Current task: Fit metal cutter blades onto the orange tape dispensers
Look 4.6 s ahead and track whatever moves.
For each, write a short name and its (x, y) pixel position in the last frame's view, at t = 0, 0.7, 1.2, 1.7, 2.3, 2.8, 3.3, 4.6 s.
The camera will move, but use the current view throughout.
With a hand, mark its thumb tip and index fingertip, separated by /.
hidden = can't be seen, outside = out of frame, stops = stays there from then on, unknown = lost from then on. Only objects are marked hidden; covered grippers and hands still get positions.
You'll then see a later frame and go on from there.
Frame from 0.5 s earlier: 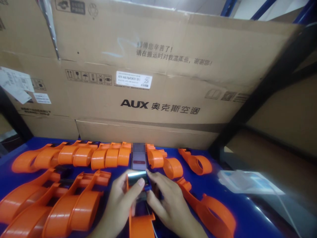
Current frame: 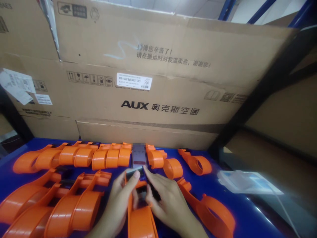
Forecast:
orange tape dispenser: (141, 215) (139, 217) (137, 215) (139, 220) (138, 222) (135, 222) (136, 221) (137, 219)
black blade cover: (135, 174) (135, 175) (134, 173) (138, 180) (138, 181) (137, 180) (139, 177) (153, 182)
left hand: (139, 171)/(140, 176) (143, 176)/(142, 177) (141, 175)/(139, 176) (143, 180)/(145, 181) (142, 178)/(143, 181) (140, 178)/(141, 182) (141, 177)/(140, 184) (139, 171)/(139, 184)
right hand: (150, 185)/(142, 164) (151, 186)/(142, 170) (149, 186)/(143, 168) (152, 189)/(147, 177) (156, 187)/(149, 179) (162, 168)/(161, 173) (161, 169)/(157, 166) (158, 181)/(150, 180)

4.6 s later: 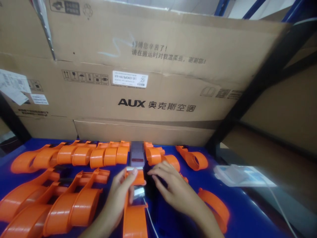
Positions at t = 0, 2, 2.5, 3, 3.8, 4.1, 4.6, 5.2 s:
orange tape dispenser: (134, 213) (123, 215) (129, 198) (134, 181) (187, 152) (185, 159) (183, 161) (183, 161)
orange tape dispenser: (195, 159) (195, 159) (195, 159) (195, 159) (195, 159) (195, 159) (197, 158) (204, 136)
metal cutter blade: (131, 169) (158, 159) (132, 193) hidden hidden hidden hidden hidden
left hand: (136, 167)/(137, 179) (132, 176)/(133, 164) unknown
right hand: (155, 176)/(147, 176) (162, 160)/(162, 162) (142, 187)/(136, 189) (142, 209)/(143, 166) (188, 153)/(194, 144) (184, 154)/(189, 150) (194, 156)/(200, 150) (200, 146)/(210, 136)

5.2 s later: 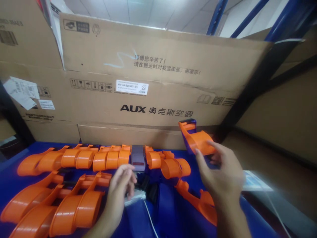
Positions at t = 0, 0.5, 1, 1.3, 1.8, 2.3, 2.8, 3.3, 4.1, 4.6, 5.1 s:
orange tape dispenser: (199, 141) (141, 181) (142, 200) (146, 203) (143, 203) (140, 202) (127, 205) (142, 200) (142, 208) (140, 209) (142, 207)
black blade cover: (188, 122) (128, 153) (141, 162) (142, 165) (140, 166) (136, 163) (134, 170) (141, 171) (138, 175) (137, 175) (135, 172)
blue plastic flap: (191, 128) (134, 167) (141, 182) (143, 185) (143, 186) (142, 183) (166, 179) hidden hidden hidden hidden
left hand: (130, 168)/(134, 167) (126, 163)/(134, 161) (132, 171)/(133, 163) (136, 175)/(134, 162) (138, 172)/(137, 163) (134, 172)/(134, 162) (127, 174)/(129, 168) (139, 176)/(138, 168) (142, 176)/(140, 179) (141, 177)/(140, 178) (139, 172)/(139, 171)
right hand: (197, 150)/(206, 141) (147, 203)/(150, 180) (147, 174)/(150, 181) (149, 178)/(150, 183) (148, 176)/(147, 185) (146, 175)/(149, 186) (174, 171)/(171, 172) (160, 176)/(156, 169) (148, 183)/(142, 172) (148, 184)/(142, 171) (149, 183)/(141, 166)

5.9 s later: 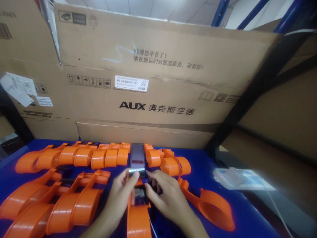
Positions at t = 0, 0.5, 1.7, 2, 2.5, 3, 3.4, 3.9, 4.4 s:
orange tape dispenser: (139, 214) (134, 214) (130, 213) (130, 212) (138, 217) (131, 214) (120, 207) (123, 202) (158, 162)
metal cutter blade: hidden hidden hidden (134, 167) (141, 174) (148, 172) (156, 170) hidden hidden
black blade cover: (137, 174) (135, 173) (149, 179) hidden hidden hidden hidden hidden hidden
right hand: (147, 182)/(144, 176) (162, 168)/(161, 173) (158, 177)/(149, 173) (160, 174)/(148, 163) (150, 175)/(149, 179) (157, 170)/(157, 175) (162, 167)/(162, 171) (149, 180)/(142, 177) (163, 174)/(163, 155)

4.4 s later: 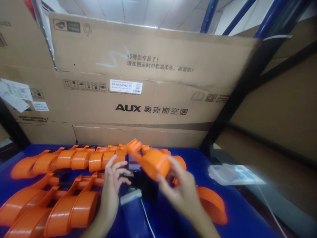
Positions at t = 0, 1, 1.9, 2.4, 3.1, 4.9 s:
orange tape dispenser: (153, 161) (187, 168) (190, 168) stops
orange tape dispenser: (80, 159) (81, 159) (121, 169) (149, 176) (138, 198) (119, 197)
black blade cover: hidden hidden (131, 134) (150, 143) (137, 159) (120, 153)
left hand: (110, 164)/(118, 156) (77, 166)/(89, 150) (112, 184)/(134, 157) (136, 198)/(145, 154) (135, 164)/(134, 160) (116, 155)/(120, 162)
right hand: (158, 172)/(158, 154) (188, 152)/(193, 152) (146, 153)/(142, 147) (152, 153)/(153, 161) (145, 173)/(147, 180) (139, 178)/(135, 180)

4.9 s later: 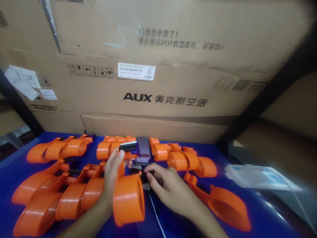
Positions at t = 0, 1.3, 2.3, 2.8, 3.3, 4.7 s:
orange tape dispenser: (128, 194) (144, 202) (146, 206) (144, 208) (140, 206) hidden
black blade cover: (128, 146) (137, 161) (140, 163) (142, 164) (139, 162) (160, 155)
left hand: (124, 148)/(128, 155) (142, 156)/(142, 162) (149, 164)/(145, 165) (146, 161)/(147, 167) (143, 157)/(144, 163) unknown
right hand: (149, 173)/(144, 175) (152, 172)/(144, 157) (154, 174)/(147, 161) (152, 173)/(148, 168) (170, 156)/(168, 160) (164, 159)/(160, 152)

